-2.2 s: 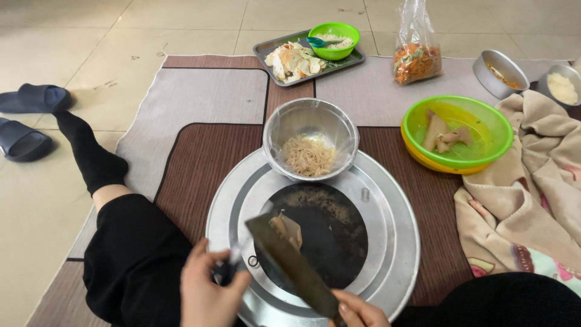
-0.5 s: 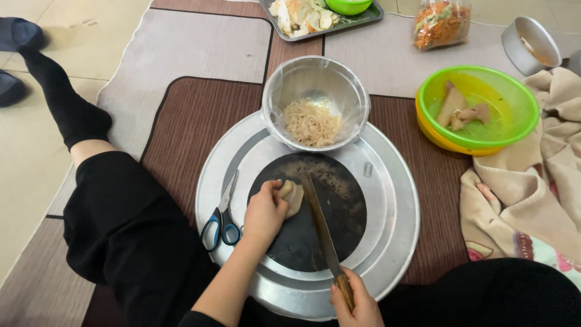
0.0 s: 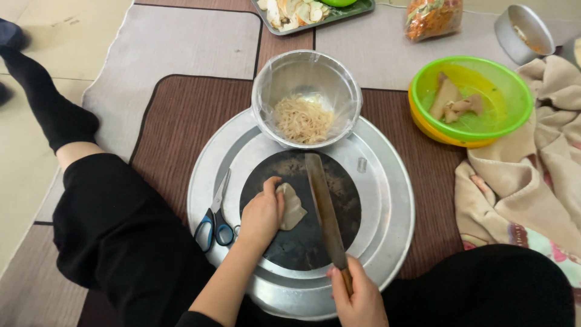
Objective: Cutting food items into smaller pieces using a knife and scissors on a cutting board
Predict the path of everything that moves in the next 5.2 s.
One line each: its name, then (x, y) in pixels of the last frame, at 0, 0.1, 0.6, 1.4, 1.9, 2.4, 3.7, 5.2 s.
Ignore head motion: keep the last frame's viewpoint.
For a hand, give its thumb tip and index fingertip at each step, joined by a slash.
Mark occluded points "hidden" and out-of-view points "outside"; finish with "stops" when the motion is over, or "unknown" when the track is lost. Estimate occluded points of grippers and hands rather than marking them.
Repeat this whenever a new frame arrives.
cleaver knife with wooden handle: (328, 221) (322, 218) (317, 215) (322, 227) (319, 216) (317, 218) (313, 201) (322, 213)
piece of pork skin: (290, 206) (290, 208) (283, 192) (303, 192) (314, 190) (311, 183) (301, 186) (303, 183)
left hand: (281, 193)/(275, 180) (281, 193)/(275, 185) (275, 202)/(269, 186) (293, 200)/(273, 186) (308, 220)/(314, 206) (312, 212)/(315, 204) (308, 212)/(310, 204) (308, 211)/(310, 203)
right hand: (336, 276)/(334, 263) (333, 272)/(335, 248) (329, 271)/(331, 250) (338, 275)/(337, 252) (349, 267)/(341, 232) (350, 276)/(341, 237) (340, 232)/(325, 202) (356, 252)/(342, 221)

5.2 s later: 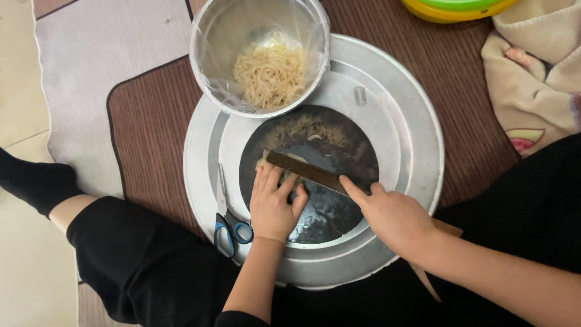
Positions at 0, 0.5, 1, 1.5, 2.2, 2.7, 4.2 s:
cleaver knife with wooden handle: (318, 176) (313, 172) (294, 163) (297, 163) (307, 165) (314, 174) (288, 163)
right hand: (372, 203)/(344, 174) (370, 195)/(336, 169) (342, 180)/(310, 158) (347, 180)/(313, 158) (354, 189)/(329, 165) (366, 199)/(339, 174) (335, 178)/(305, 158)

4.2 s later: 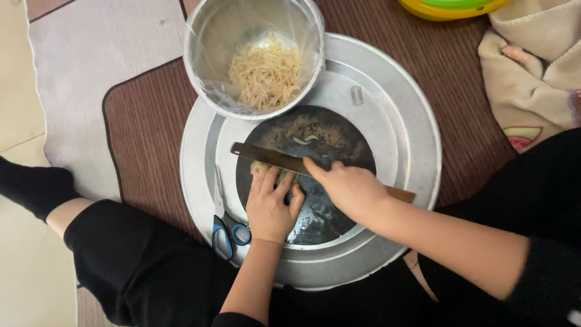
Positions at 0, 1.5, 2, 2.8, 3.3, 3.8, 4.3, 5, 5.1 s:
cleaver knife with wooden handle: (289, 163) (276, 162) (285, 162) (277, 160) (282, 160) (310, 168) (271, 161) (265, 160) (272, 162)
right hand: (337, 177)/(306, 157) (320, 175)/(294, 155) (335, 177)/(305, 157) (323, 172)/(294, 155) (330, 173)/(300, 155) (366, 189)/(338, 165) (318, 171)/(292, 157) (310, 172)/(282, 155) (317, 171)/(289, 157)

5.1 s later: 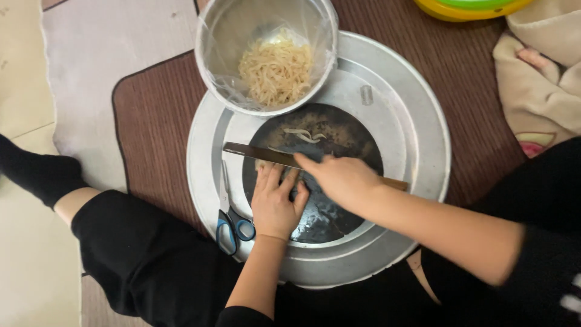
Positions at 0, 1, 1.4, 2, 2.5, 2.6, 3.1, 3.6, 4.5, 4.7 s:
cleaver knife with wooden handle: (281, 159) (319, 168) (338, 159) (398, 75) (401, 73) (408, 71) (410, 65) (409, 68) (397, 80) (393, 82)
piece of pork skin: (271, 167) (267, 160) (277, 165) (308, 175) stops
bunch of thin pork skin strips: (304, 135) (304, 135) (304, 135) (340, 120) (343, 127) (344, 128) (352, 126) (359, 123) (358, 122) (339, 96)
left hand: (300, 183)/(298, 168) (297, 180)/(297, 165) (298, 181)/(295, 182) (316, 152)/(312, 120) (314, 147)/(308, 143) (313, 147)/(306, 145) (319, 152)/(313, 132) (321, 148)/(314, 149) (326, 141)/(319, 139) (303, 101)/(296, 102)
right hand: (326, 171)/(298, 155) (374, 187)/(344, 163) (390, 177)/(363, 159) (427, 139)/(409, 114) (432, 133)/(411, 114) (434, 132)/(413, 114) (433, 130)/(415, 117) (433, 129)/(412, 113) (419, 138)/(403, 129) (416, 141)/(401, 132)

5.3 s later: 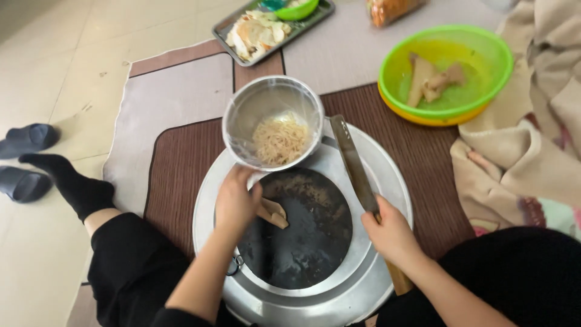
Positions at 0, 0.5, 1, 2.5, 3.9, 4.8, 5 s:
cleaver knife with wooden handle: (358, 174) (289, 222) (286, 228) (275, 227) (277, 218) (287, 232) (288, 231)
piece of pork skin: (272, 213) (262, 205) (259, 207) (259, 211) (268, 208) (264, 215) (266, 216)
left hand: (257, 186)/(260, 174) (248, 219)/(252, 206) (245, 225)/(242, 217) (257, 244)/(246, 227) (254, 245)/(256, 229) (270, 229)/(266, 216) (271, 230)/(269, 216)
right hand: (367, 217)/(361, 211) (307, 264)/(301, 245) (306, 269)/(302, 252) (305, 258)/(294, 231) (300, 258)/(301, 231) (321, 284)/(312, 246) (322, 282)/(314, 244)

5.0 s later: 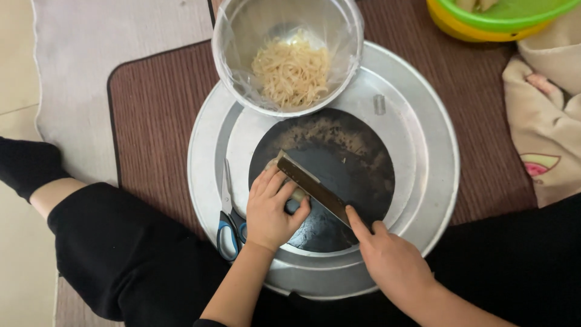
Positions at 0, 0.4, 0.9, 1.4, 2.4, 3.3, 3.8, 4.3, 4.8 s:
cleaver knife with wooden handle: (320, 193) (282, 164) (313, 187) (309, 182) (286, 164) (308, 179) (320, 193) (274, 160) (279, 163)
right hand: (368, 250)/(354, 207) (323, 203)/(306, 174) (356, 239)/(343, 198) (353, 232)/(336, 197) (326, 208)/(314, 173) (344, 223)/(332, 194) (368, 247)/(355, 206) (316, 196)/(300, 170) (323, 199)/(304, 170)

